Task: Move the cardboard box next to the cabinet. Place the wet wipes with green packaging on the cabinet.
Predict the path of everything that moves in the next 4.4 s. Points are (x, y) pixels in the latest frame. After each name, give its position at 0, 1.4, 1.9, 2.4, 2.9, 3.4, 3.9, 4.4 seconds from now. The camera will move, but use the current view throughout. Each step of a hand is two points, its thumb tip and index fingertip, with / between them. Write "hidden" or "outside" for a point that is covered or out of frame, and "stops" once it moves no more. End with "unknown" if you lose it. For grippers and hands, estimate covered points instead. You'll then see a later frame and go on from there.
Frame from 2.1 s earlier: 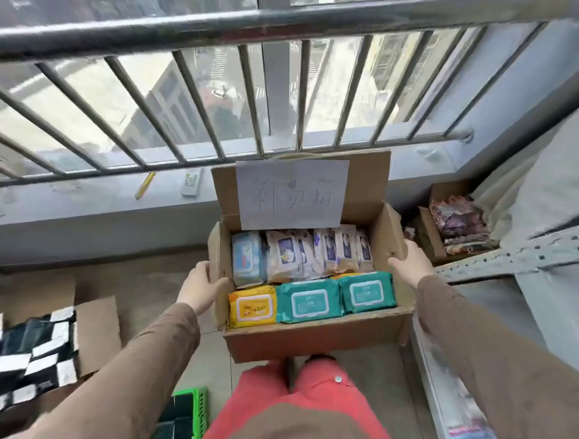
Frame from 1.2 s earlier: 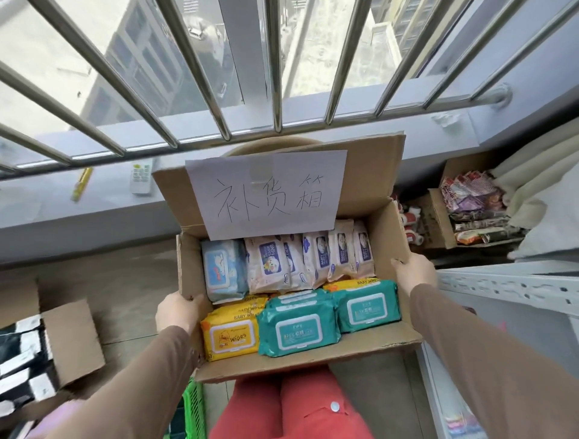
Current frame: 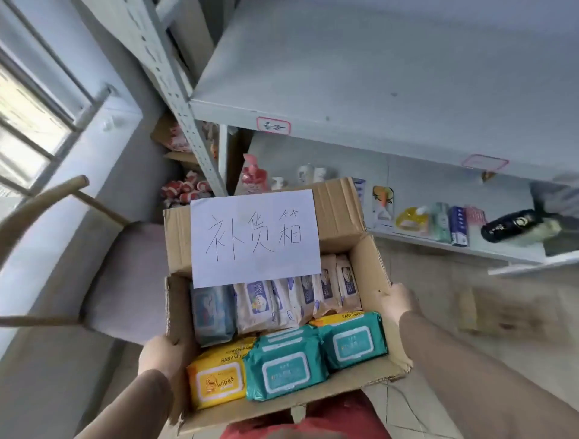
cardboard box with paper sign: (279, 312) outside outside (565, 314) (563, 311) (566, 297) stops
green wet wipes pack: (285, 370) (285, 370) (285, 370) (285, 370) (285, 370) (285, 370) outside outside
green wet wipes pack: (353, 341) (353, 341) (353, 341) (353, 341) (353, 341) (353, 341) outside outside
left hand: (185, 345)/(183, 360) (516, 292)/(506, 294) (524, 310)/(516, 313) (501, 303)/(495, 306) (508, 306)/(500, 301) outside/(563, 321) (571, 351)/(553, 333) outside/(571, 331)
right hand: (376, 292)/(384, 301) outside outside outside outside outside outside outside

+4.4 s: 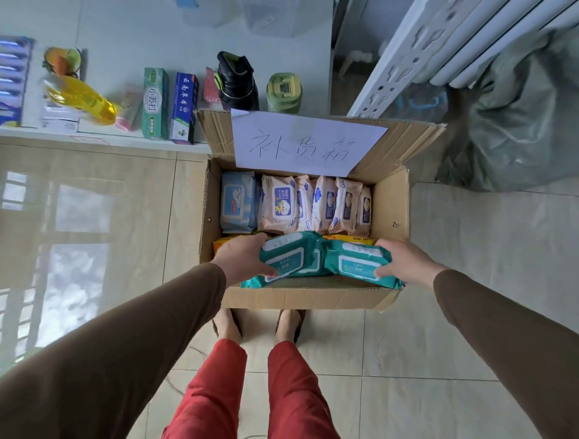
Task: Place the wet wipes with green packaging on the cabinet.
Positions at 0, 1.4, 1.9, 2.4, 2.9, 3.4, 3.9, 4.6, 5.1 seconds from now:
green wet wipes pack: (283, 258) hidden hidden hidden outside outside outside stops
green wet wipes pack: (364, 263) hidden hidden hidden outside outside outside stops

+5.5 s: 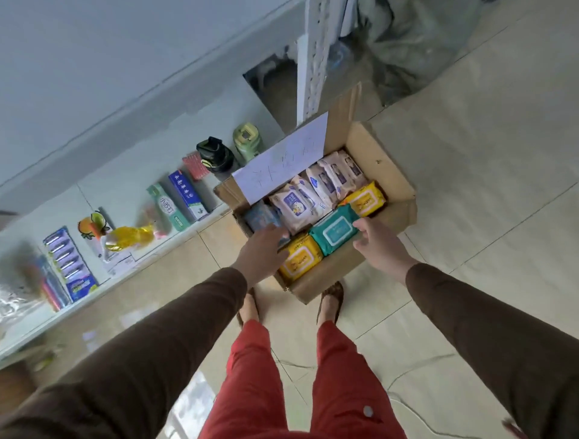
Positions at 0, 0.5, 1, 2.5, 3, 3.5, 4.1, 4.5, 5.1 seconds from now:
green wet wipes pack: (336, 230) (336, 230) (338, 231) (155, 255) outside outside outside outside outside
green wet wipes pack: hidden hidden (327, 219) (9, 370) outside outside outside outside outside
left hand: (287, 250)/(287, 234) (310, 238)/(307, 228) (320, 228)/(320, 219) (1, 388)/outside outside outside outside outside outside
right hand: (356, 240)/(355, 224) (346, 231)/(342, 207) (343, 228)/(340, 215) (161, 272)/(151, 232) outside outside outside outside outside

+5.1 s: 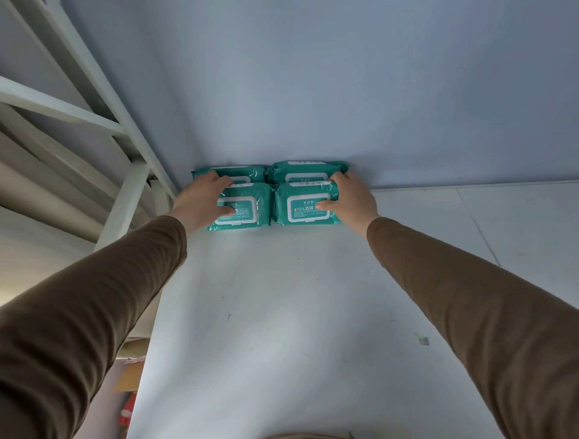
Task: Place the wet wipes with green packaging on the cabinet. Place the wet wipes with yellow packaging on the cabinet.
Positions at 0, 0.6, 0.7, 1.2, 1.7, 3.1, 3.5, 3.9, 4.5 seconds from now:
green wet wipes pack: (239, 206) (225, 207) stops
left hand: (234, 210)/(230, 183) (299, 217)/(299, 193) (333, 227)/(334, 204) outside outside outside outside outside outside
right hand: (317, 204)/(331, 190) (373, 220)/(376, 201) (406, 235)/(408, 217) outside outside outside outside outside outside

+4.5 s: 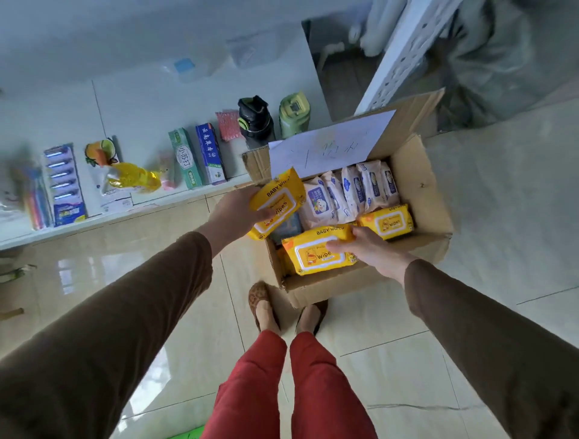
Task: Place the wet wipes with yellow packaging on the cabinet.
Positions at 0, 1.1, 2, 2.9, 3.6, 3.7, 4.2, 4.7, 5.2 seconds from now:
yellow baby wipes pack: (276, 205) outside outside outside outside stops
yellow baby wipes pack: (320, 251) outside outside outside outside stops
left hand: (275, 210)/(267, 198) outside outside outside outside outside (232, 178)/(244, 146) (304, 245)/(308, 227) (302, 258)/(300, 244)

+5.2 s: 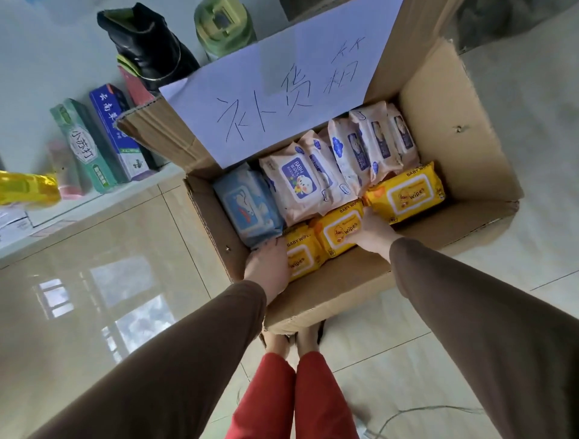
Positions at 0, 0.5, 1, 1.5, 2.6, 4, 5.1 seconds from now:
yellow baby wipes pack: (299, 253) (298, 256) (283, 266) hidden hidden hidden hidden
left hand: (288, 266)/(283, 245) (297, 267)/(286, 242) (286, 272)/(271, 254) unknown
right hand: (340, 240)/(364, 209) (328, 232)/(362, 208) (337, 229)/(357, 219) unknown

